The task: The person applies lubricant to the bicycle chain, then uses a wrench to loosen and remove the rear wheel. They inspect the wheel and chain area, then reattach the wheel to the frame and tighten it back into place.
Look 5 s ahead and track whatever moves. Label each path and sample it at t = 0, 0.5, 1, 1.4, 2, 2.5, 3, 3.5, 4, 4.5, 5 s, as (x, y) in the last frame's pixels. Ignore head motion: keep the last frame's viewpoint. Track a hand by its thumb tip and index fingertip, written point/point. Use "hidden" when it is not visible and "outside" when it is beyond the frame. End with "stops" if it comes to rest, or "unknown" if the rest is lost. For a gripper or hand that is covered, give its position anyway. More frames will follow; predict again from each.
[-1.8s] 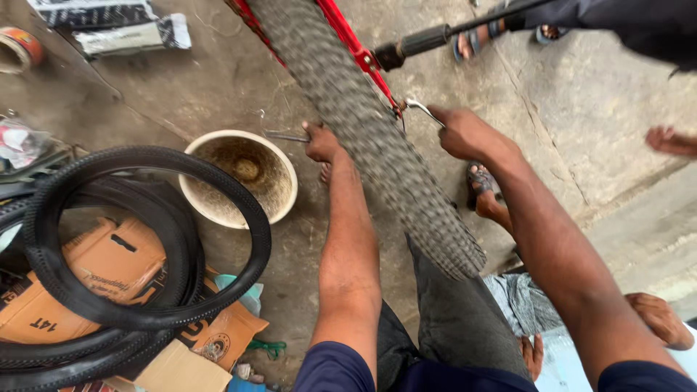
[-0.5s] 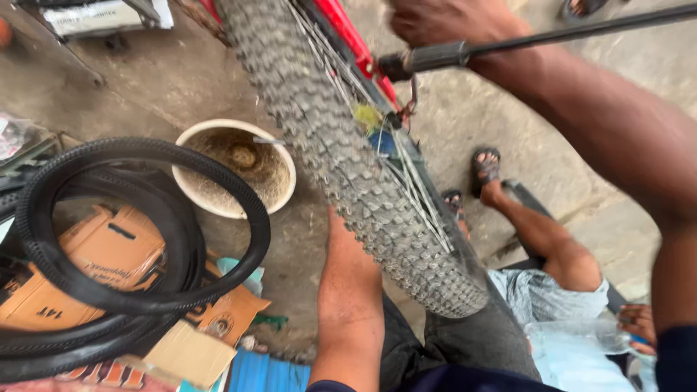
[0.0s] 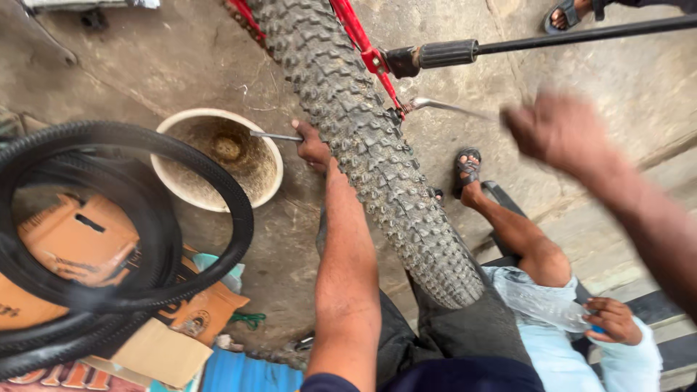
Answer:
red bicycle with knobby tire: (354, 120) (354, 120) (354, 120) (354, 120) (354, 120) (354, 120) (354, 120) (401, 173) (392, 152) (404, 170) (419, 191)
silver ring wrench: (457, 109) (459, 125) (443, 131) (428, 128) (409, 87) (500, 223) (357, 224) (348, 163) (348, 154) (357, 201) (298, 121)
green-handled screwdriver: (285, 137) (267, 134) (271, 132) (284, 135) (274, 129) (282, 122) (260, 65) (234, 83) stops
left hand: (298, 121)/(316, 127) (301, 130)/(318, 134) (299, 121)/(316, 126) (293, 121)/(308, 121) (289, 120)/(306, 122) (249, 102)/(274, 104) (280, 90)/(266, 72) (266, 58)/(280, 50) (286, 55)/(280, 38) (309, 70)/(290, 58) (257, 132)/(276, 133)
right hand: (516, 115)/(520, 120) (487, 159)/(486, 149) (463, 160)/(470, 157) (435, 148)/(433, 138) (394, 68)/(393, 68) (488, 219)/(483, 222) (351, 235)/(368, 243) (340, 168)/(352, 152) (354, 158)/(353, 148) (368, 225)/(356, 225) (287, 140)/(288, 122)

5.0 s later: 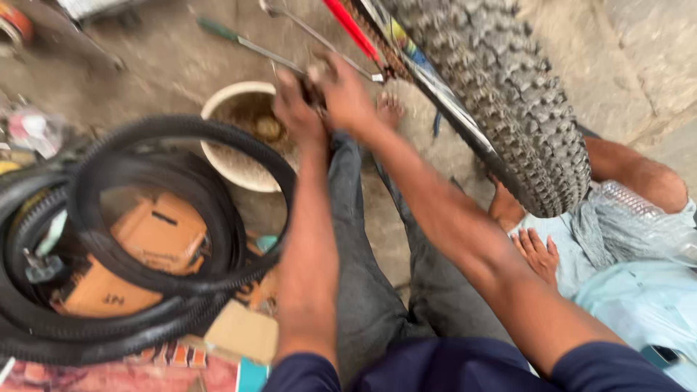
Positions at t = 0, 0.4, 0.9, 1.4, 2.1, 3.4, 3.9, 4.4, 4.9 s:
red bicycle with knobby tire: (479, 82) (479, 82) (460, 88) (458, 92) (461, 97) (457, 81) (461, 87) stops
silver ring wrench: (323, 44) (312, 35) (405, 136) (373, 85) (342, 58) (396, 116) (408, 131) (389, 129) (363, 108)
left hand: (285, 74)/(305, 76) (358, 59)/(348, 37) (382, 131)/(385, 117) (369, 92)/(367, 83) (363, 78)/(353, 60) (370, 88)/(373, 92) (367, 97)/(365, 85) (353, 97)/(357, 79) (359, 104)/(352, 80)
right hand: (314, 66)/(313, 49) (565, 237)/(619, 197) (500, 143)/(555, 66) (508, 147)/(556, 66) (510, 147)/(560, 66) (501, 140)/(551, 59) (504, 143)/(547, 61) (502, 144)/(550, 63) (504, 139)/(549, 55)

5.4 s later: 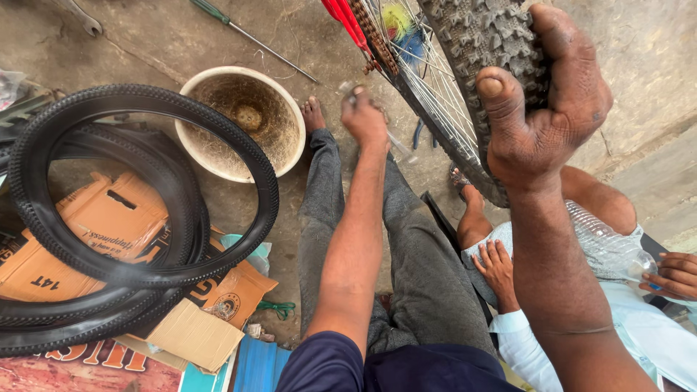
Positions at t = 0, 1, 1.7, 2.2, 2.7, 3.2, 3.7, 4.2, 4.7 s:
red bicycle with knobby tire: (446, 65) (449, 64) (447, 59) (453, 71) (456, 75) (460, 73) (456, 70) (456, 69) (455, 61)
silver ring wrench: (379, 123) (359, 68) (361, 74) (362, 101) (365, 87) (366, 81) (369, 84) (361, 90) (322, 77)
left hand: (362, 90)/(366, 90) (355, 58)/(363, 70) (363, 56)/(367, 62) (349, 65)/(366, 73) (353, 41)/(372, 60) (347, 40)/(369, 55) (352, 38)/(353, 53) (346, 49)/(362, 75) (327, 66)/(334, 79)
right hand: (488, 85)/(537, 14) (487, 87)/(537, 16) (490, 63)/outside (488, 92)/(541, 16) (494, 97)/(542, 25) (502, 98)/(550, 33) (497, 98)/(551, 23) (503, 79)/(547, 6) (499, 81)/(536, 8)

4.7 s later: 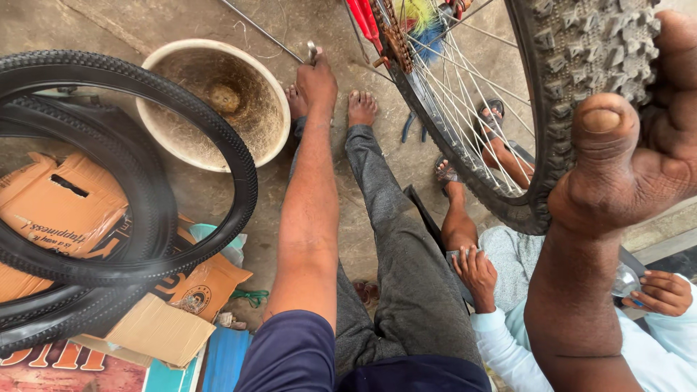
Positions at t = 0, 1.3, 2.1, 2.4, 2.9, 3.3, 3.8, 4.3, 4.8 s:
red bicycle with knobby tire: (501, 76) outside stops
silver ring wrench: (314, 60) (453, 211) (512, 33) (496, 32) (442, 16) outside (463, 4) (507, 0) outside
left hand: (320, 48)/(326, 63) (345, 83)/(333, 75) (351, 90)/(366, 91) (343, 90)/(359, 89) (345, 94)/(361, 92) (348, 75)/(364, 70) (352, 77)/(370, 74) stops
right hand: (576, 120)/(638, 35) (484, 268)/(486, 241) (515, 53)/(513, 24) (506, 48)/(486, 26) (442, 20)/outside outside outside unknown

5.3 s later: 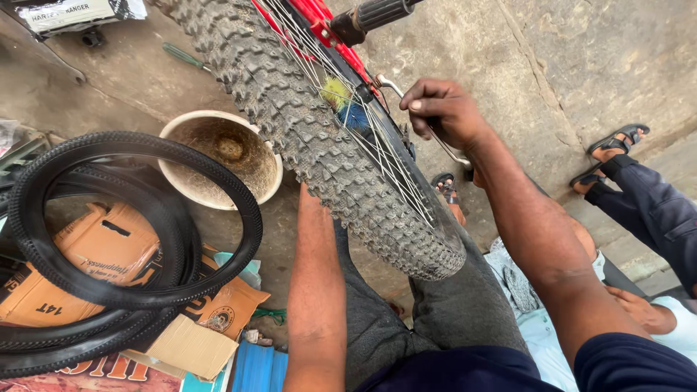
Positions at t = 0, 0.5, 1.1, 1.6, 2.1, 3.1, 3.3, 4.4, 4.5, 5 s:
red bicycle with knobby tire: (321, 120) (321, 120) (321, 120) (321, 120) (321, 120) (346, 106) (340, 104) (323, 108) (313, 107) (319, 117)
silver ring wrench: (425, 122) (381, 61) (396, 82) (412, 62) (411, 96) hidden hidden hidden hidden (427, 8)
left hand: (313, 147)/(331, 139) (319, 142)/(334, 135) (324, 131)/(335, 125) (314, 133)/(319, 128) (315, 125)/(323, 132) (320, 115)/(331, 125) stops
right hand: (413, 99)/(408, 105) outside/(380, 5) (395, 96)/(389, 97) (397, 58)/(403, 59) (382, 73)/(388, 92) (419, 59)/(422, 55) (417, 52)/(421, 48) (406, 60)/(409, 50) (398, 61)/(398, 50) (391, 75)/(388, 72)

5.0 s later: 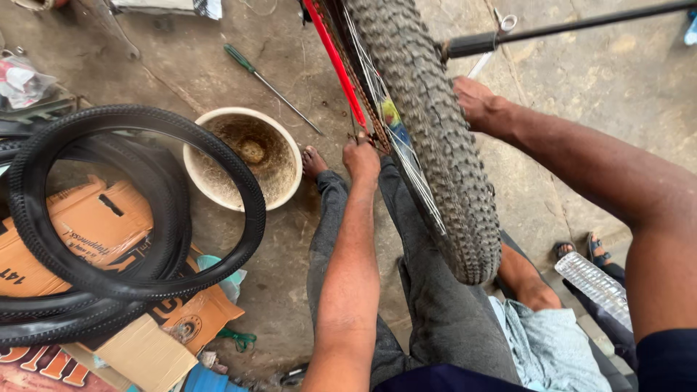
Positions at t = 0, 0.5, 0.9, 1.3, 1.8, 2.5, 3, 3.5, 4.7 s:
silver ring wrench: (481, 63) (491, 88) (486, 91) (467, 116) (458, 127) (458, 119) (461, 131) (450, 127) (456, 127)
left hand: (361, 136)/(367, 147) (355, 132)/(365, 145) (357, 131)/(365, 141) (359, 133)/(366, 143) (348, 138)/(351, 144) (354, 153)/(364, 156) (356, 151)/(366, 153) (337, 145)/(345, 145) (354, 155)/(366, 154)
right hand: (439, 110)/(435, 107) (444, 111)/(435, 104) (449, 102)/(436, 91) (446, 100)/(440, 99) (431, 108)/(431, 109) (431, 103)/(429, 102) (433, 100)/(434, 110) (431, 106)/(430, 106) (433, 104)/(428, 104)

